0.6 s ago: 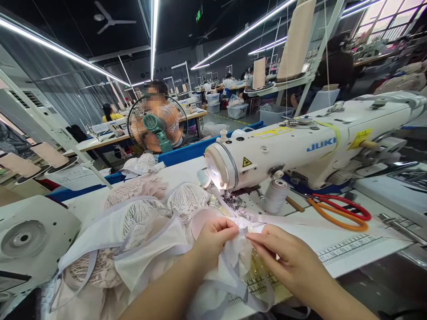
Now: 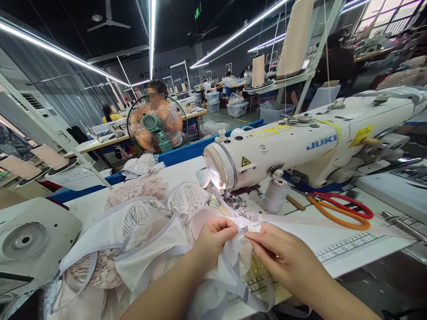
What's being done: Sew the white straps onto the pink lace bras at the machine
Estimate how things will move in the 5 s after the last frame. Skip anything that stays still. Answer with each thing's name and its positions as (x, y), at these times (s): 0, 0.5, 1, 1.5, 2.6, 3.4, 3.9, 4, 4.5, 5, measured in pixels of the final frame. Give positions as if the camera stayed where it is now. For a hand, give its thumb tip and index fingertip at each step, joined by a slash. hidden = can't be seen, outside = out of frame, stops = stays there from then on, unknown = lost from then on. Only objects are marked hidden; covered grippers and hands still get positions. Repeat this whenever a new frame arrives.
pale lace bra with white straps: (227, 258) (225, 266) (218, 267) (229, 252) stops
left hand: (241, 229)/(236, 234) (240, 237)/(240, 242) (234, 238)/(239, 247) (243, 238)/(253, 241) (239, 234)/(247, 235) (238, 235)/(246, 235) (237, 235)/(246, 233) stops
right hand: (255, 241)/(250, 249) (251, 244)/(243, 242) (240, 241)/(238, 238) (251, 234)/(245, 237) (252, 238)/(243, 236) (253, 240)/(244, 237) (252, 240)/(244, 237) (252, 239)/(244, 238) (252, 238)/(246, 241) (253, 240)/(243, 238)

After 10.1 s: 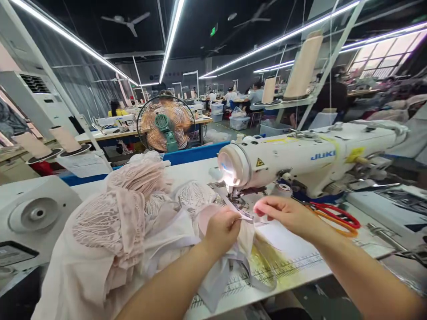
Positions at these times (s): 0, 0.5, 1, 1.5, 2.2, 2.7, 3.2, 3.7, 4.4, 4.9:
pale lace bra with white straps: (230, 249) (233, 242) (236, 241) (237, 240) (243, 246) (243, 247) (241, 249) (241, 249) (233, 241) (235, 238)
left hand: (239, 219)/(245, 222) (242, 217)/(240, 222) (248, 216)/(242, 225) (250, 218)/(243, 223) (248, 227)/(249, 232) (256, 225)/(251, 236) (252, 227)/(244, 236) (251, 229)/(243, 236) (240, 214)/(235, 221) (243, 210)/(236, 220)
right hand: (255, 206)/(255, 215) (245, 214)/(245, 219) (249, 214)/(249, 221) (249, 215)/(250, 223) (253, 221)/(253, 227) (259, 205)/(260, 210) (276, 199)/(282, 209) (287, 203)/(287, 214) (244, 224)/(249, 224) (248, 223)/(254, 221)

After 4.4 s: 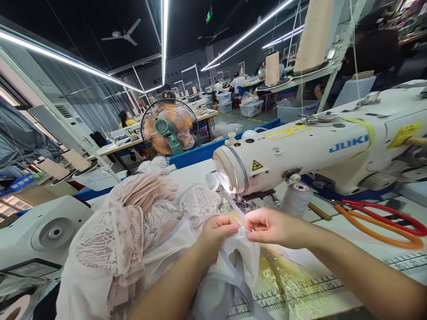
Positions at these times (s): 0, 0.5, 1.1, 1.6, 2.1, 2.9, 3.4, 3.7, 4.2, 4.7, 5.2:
left hand: (240, 227)/(236, 234) (244, 222)/(240, 231) (247, 227)/(241, 231) (246, 227)/(240, 232) (243, 227)/(241, 232) (246, 230)/(240, 232) (242, 228)/(240, 232) (242, 228)/(240, 231) (246, 229)/(241, 232) (248, 232)/(241, 232) (250, 234)/(242, 230)
right hand: (246, 239)/(253, 238) (254, 235)/(261, 233) (252, 234)/(257, 231) (250, 236)/(256, 231) (250, 236)/(256, 232) (249, 236)/(256, 232) (250, 236)/(256, 232) (250, 236)/(255, 232) (251, 237)/(256, 232) (257, 233)/(263, 229) (261, 235)/(264, 231)

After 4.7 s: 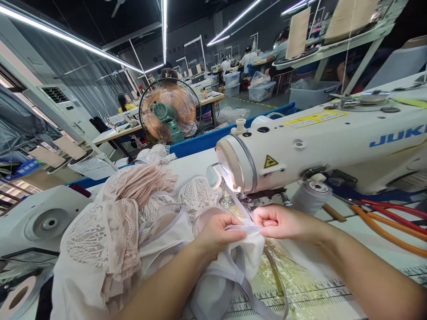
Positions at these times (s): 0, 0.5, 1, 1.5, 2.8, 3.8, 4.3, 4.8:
right hand: (260, 234)/(267, 230) (263, 236)/(267, 232) (263, 237)/(267, 232) (253, 219)/(250, 222) (254, 227)/(251, 232) (259, 227)/(260, 234) (271, 225)/(269, 230) (275, 224)/(272, 227)

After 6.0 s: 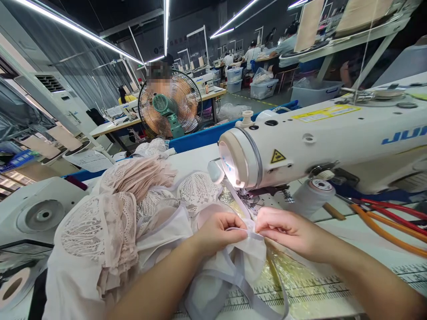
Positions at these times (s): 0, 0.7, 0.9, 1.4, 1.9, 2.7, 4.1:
pale lace bra with white straps: (237, 258) (237, 259) (237, 258) (242, 252) stops
left hand: (252, 236)/(245, 237) (252, 239)/(248, 239) (249, 236)/(246, 236) (254, 246)/(258, 249) (252, 244)/(245, 256) (248, 241)/(243, 257) (247, 241)/(247, 252)
right hand: (257, 229)/(259, 240) (259, 231)/(259, 243) (258, 226)/(257, 238) (266, 239)/(254, 212) (273, 245)/(270, 252) (269, 238)/(262, 244) (263, 230)/(255, 218)

